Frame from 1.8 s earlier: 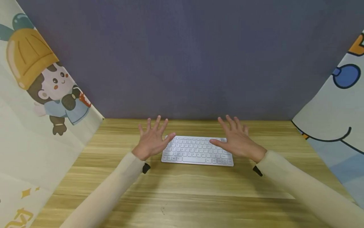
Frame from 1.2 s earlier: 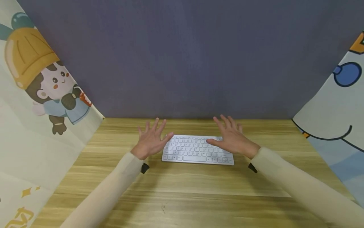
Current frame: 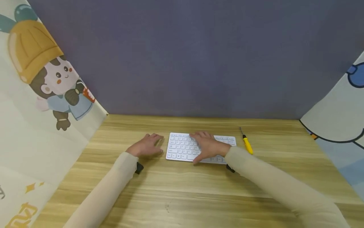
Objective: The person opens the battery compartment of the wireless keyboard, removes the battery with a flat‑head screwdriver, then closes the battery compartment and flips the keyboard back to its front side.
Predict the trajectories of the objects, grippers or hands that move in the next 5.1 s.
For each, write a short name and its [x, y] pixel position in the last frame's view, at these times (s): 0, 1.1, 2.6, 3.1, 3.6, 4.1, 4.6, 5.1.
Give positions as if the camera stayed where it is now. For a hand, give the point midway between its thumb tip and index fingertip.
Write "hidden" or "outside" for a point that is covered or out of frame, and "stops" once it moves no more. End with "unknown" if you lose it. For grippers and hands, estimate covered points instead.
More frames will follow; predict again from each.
white wireless keyboard: [201, 149] [202, 149] [190, 127] [193, 124] [199, 124] [205, 124] [206, 124] [213, 124]
left hand: [164, 145] [164, 148] [164, 148] [164, 148] [164, 147] [175, 148] [197, 142] [202, 144]
right hand: [192, 149] [191, 148] [191, 124] [196, 122] [201, 124] [206, 122] [212, 118] [225, 108]

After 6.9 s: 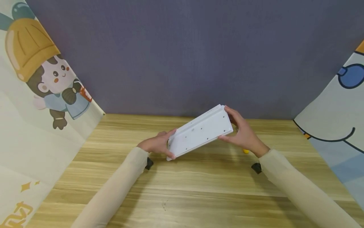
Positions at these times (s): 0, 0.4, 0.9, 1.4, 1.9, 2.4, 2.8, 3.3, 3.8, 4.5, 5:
white wireless keyboard: [200, 132] [200, 135] [199, 138] [197, 143] [196, 146] stops
right hand: [224, 124] [225, 128] [225, 134] [225, 142] [224, 148] [224, 148] [224, 141] [218, 137] stops

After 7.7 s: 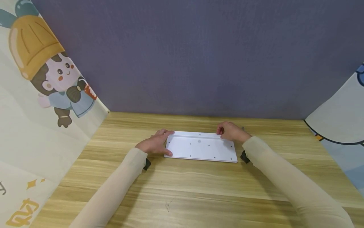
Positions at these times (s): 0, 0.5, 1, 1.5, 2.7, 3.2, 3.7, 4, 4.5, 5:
small white battery cover: hidden hidden hidden [223, 135] [224, 127] [221, 128] stops
right hand: [223, 137] [222, 137] [223, 137] [223, 136] [224, 126] [223, 127] [223, 127] [227, 125] [249, 139] [253, 145]

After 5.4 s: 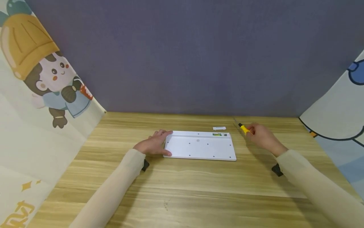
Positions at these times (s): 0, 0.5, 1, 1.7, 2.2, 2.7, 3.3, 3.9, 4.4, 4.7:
yellow-handled screwdriver: [243, 128] [235, 127] [235, 125] [228, 124] [226, 123] [234, 122] [239, 126] [240, 129] [245, 121] [250, 123]
right hand: [249, 132] [243, 127] [240, 120] [231, 120] [229, 117] [241, 117] [251, 122] [253, 126] [260, 118] [263, 123]

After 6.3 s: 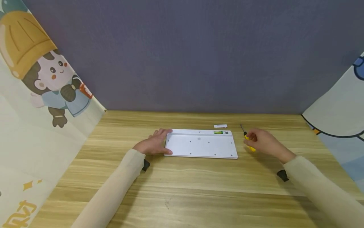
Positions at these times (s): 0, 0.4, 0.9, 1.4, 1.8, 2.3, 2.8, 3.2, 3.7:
left hand: [173, 142] [173, 142] [173, 142] [189, 138] [210, 138] [222, 135] stops
right hand: [248, 141] [234, 143] stops

